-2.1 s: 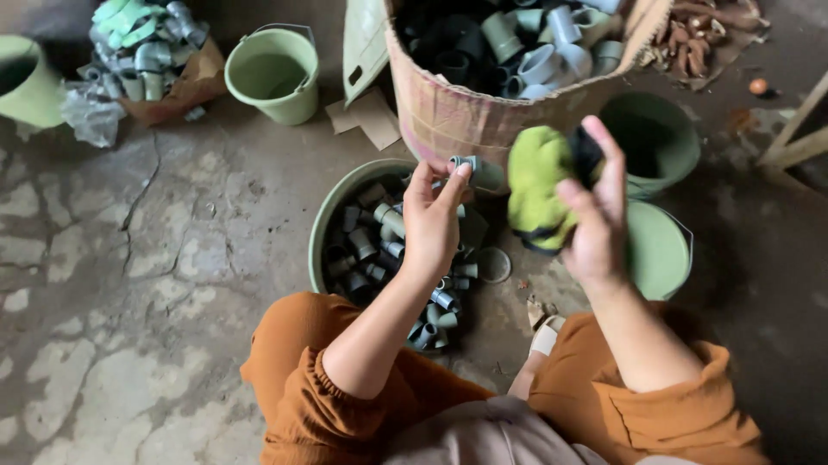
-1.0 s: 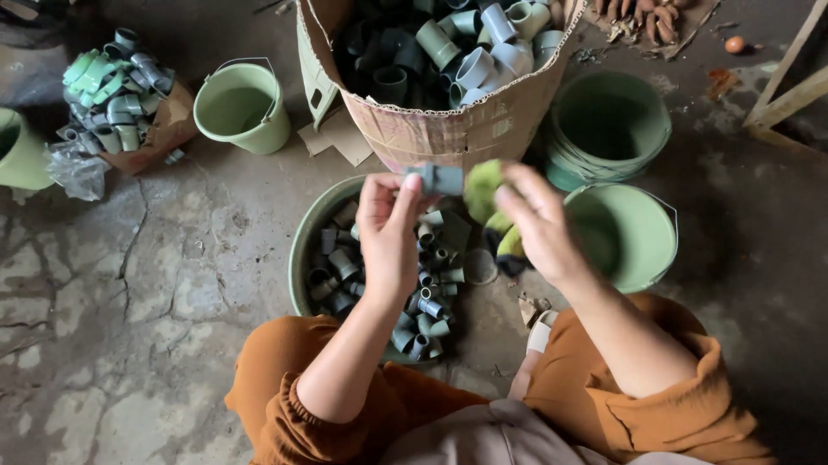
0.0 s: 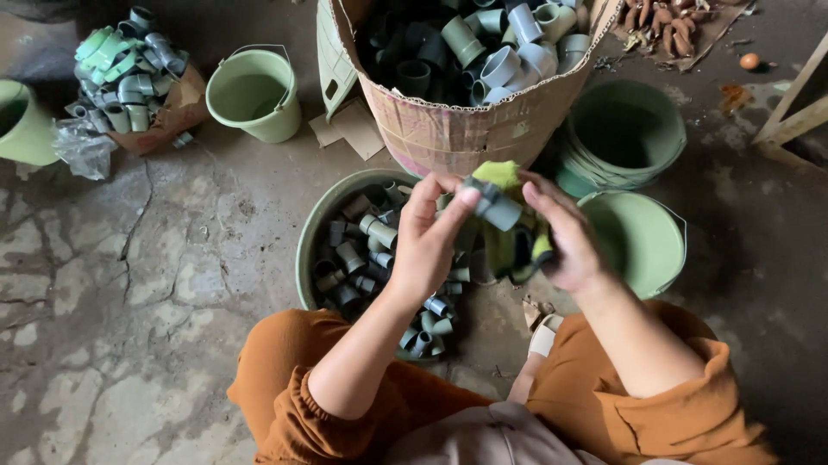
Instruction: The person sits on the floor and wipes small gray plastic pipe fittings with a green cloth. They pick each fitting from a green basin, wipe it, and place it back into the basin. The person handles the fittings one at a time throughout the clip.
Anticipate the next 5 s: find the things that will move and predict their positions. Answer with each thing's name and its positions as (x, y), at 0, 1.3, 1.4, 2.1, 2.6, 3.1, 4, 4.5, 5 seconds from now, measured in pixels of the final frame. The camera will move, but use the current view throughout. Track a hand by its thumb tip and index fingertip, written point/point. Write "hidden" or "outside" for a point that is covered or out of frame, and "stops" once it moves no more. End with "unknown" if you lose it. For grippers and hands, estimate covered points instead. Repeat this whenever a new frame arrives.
green cloth with black trim: (510, 220) (507, 265) (507, 270) (502, 231) (568, 179) (578, 193) (575, 180) (564, 179) (530, 171)
small gray pipe coupling: (492, 204) (492, 222) (492, 223) (470, 209) (439, 135) hidden hidden hidden hidden
gray-green tee pipe fitting: (378, 231) (378, 231) (378, 231) (378, 231) (378, 231) (378, 231) (378, 231) (376, 215) (488, 208)
left hand: (472, 189)/(469, 191) (493, 218)/(470, 218) (481, 207)/(462, 211) (430, 186)/(443, 209) (415, 132)/(419, 158) (451, 189)/(458, 169) (372, 254)/(366, 249) (390, 223)/(391, 239) (507, 223)/(497, 183)
right hand: (512, 193)/(502, 169) (494, 208)/(482, 207) (492, 211)/(477, 213) (494, 221)/(496, 219) (582, 144)/(573, 146) (596, 149)/(595, 147) (592, 149)/(589, 148) (580, 149)/(575, 144) (540, 183)/(524, 159)

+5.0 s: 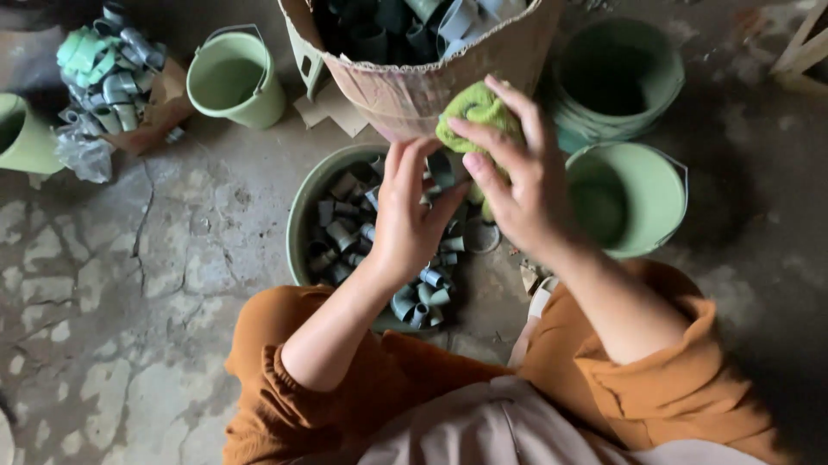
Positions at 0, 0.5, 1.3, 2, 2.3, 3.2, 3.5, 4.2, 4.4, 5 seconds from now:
green cloth with black trim: (479, 127) (455, 162) (480, 113) (469, 183) (498, 136) (459, 161) (440, 154) (431, 178) (439, 174) (468, 160)
gray-green tee pipe fitting: (442, 171) (399, 121) (463, 155) (390, 117) (453, 144) (375, 144) (397, 153) (389, 131) (393, 143) (430, 174)
left hand: (465, 185)/(448, 144) (414, 155)/(388, 113) (468, 185)/(443, 139) (384, 133)/(362, 113) (448, 162)/(415, 127) (340, 122)/(403, 118) (376, 130)/(428, 134) (391, 128)/(407, 137) (378, 127)/(409, 130) (413, 146)/(427, 153)
right hand: (489, 138)/(473, 115) (457, 181)/(443, 173) (501, 113)/(479, 115) (471, 192)/(459, 186) (494, 131)/(483, 94) (459, 184)/(448, 155) (439, 195)/(424, 163) (436, 202)/(409, 181) (447, 192)/(420, 181) (476, 170)/(459, 148)

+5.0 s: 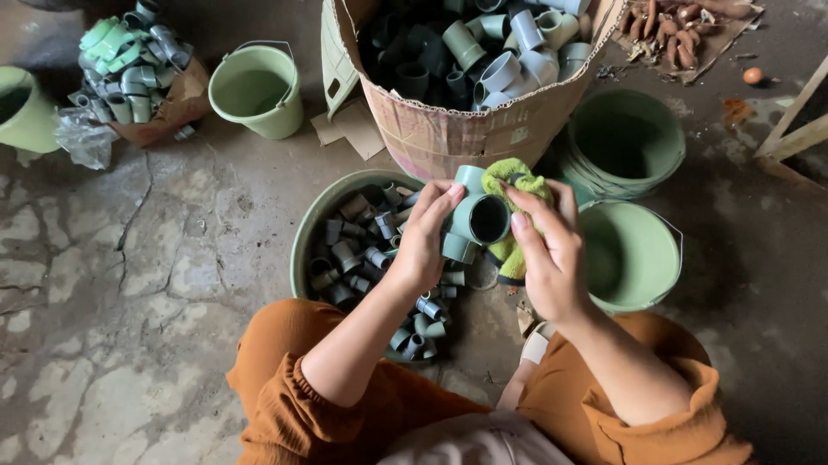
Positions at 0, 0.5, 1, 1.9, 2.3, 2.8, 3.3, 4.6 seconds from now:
green cloth with black trim: (515, 207) (533, 214) (527, 252) (505, 261) (513, 204) (523, 206) (496, 216) (516, 199)
gray-green tee pipe fitting: (472, 214) (474, 191) (479, 190) (453, 181) (495, 245) (503, 215) (445, 187) (473, 219)
left hand: (455, 184)/(463, 191) (461, 175)/(474, 174) (479, 189)/(463, 184) (474, 199)/(431, 159) (518, 261)/(495, 218) (510, 240)/(479, 205) (422, 170)/(449, 185) (438, 191)/(459, 191)
right hand: (522, 218)/(506, 195) (541, 219)/(527, 200) (507, 253)/(500, 229) (510, 215)/(501, 201) (524, 222)/(513, 193) (537, 202)/(523, 196) (488, 233)/(493, 226) (517, 222)/(521, 178)

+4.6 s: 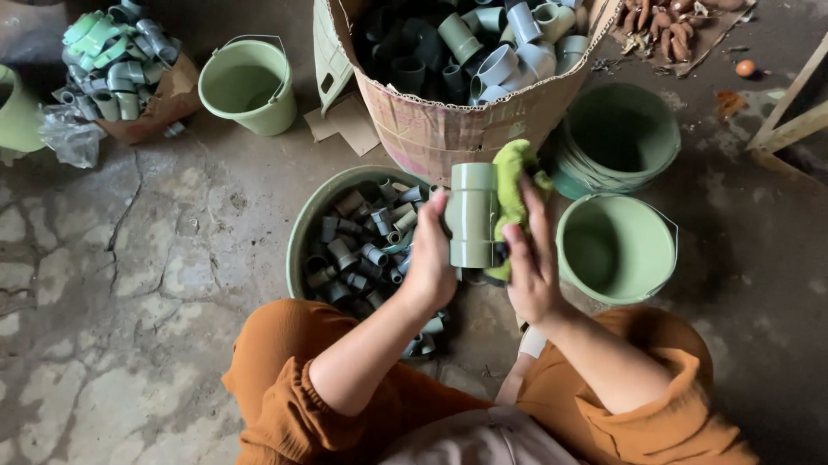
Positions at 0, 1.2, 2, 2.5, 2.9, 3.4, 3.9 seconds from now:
green cloth with black trim: (514, 194) (629, 149) (613, 170) (596, 171) (567, 174) (540, 189) (522, 178)
gray-green tee pipe fitting: (471, 214) outside hidden hidden hidden (500, 28) (500, 28)
blue-gray pipe fitting: hidden hidden hidden hidden (421, 220) (480, 193) (483, 182)
left hand: (434, 186)/(455, 186) outside/(489, 0) (398, 307)/(398, 295) (387, 252)/(389, 250) (426, 210)/(403, 211) (487, 174)/(486, 189) (475, 179)/(486, 170)
right hand: (515, 217)/(518, 172) (663, 117)/(653, 136) (643, 129)/(626, 137) (619, 141)/(618, 146) (597, 144)/(573, 147) (557, 171)/(542, 161) (507, 211)/(510, 182)

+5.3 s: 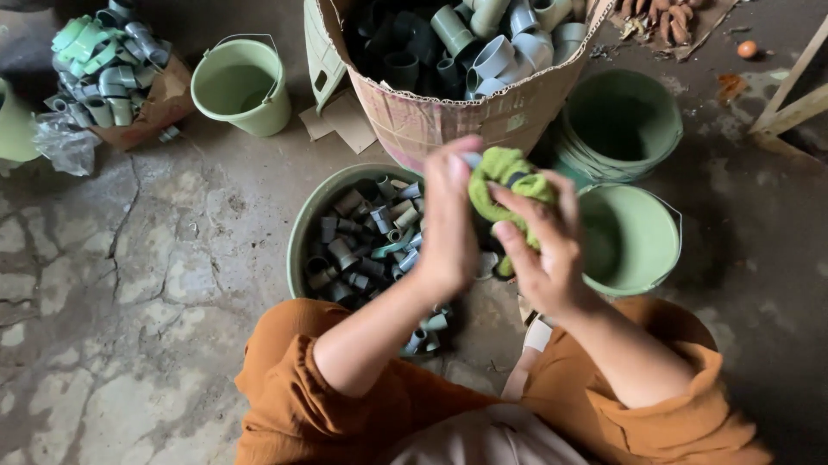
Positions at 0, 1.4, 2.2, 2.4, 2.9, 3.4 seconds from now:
green cloth with black trim: (508, 191) (506, 203) (498, 229) (490, 228) (500, 235) (512, 210)
blue-gray pipe fitting: (470, 161) (479, 194) (475, 188) (465, 167) (470, 190) (474, 180)
left hand: (450, 164)/(471, 148) (511, 194)/(463, 177) (490, 185)/(465, 151) (451, 159)/(449, 164) (495, 188)/(456, 182) (498, 185)/(464, 170)
right hand: (513, 217)/(501, 187) (506, 212)/(494, 189) (501, 211)/(481, 198) (486, 232)/(481, 199) (500, 196)/(482, 210) (506, 197)/(498, 177)

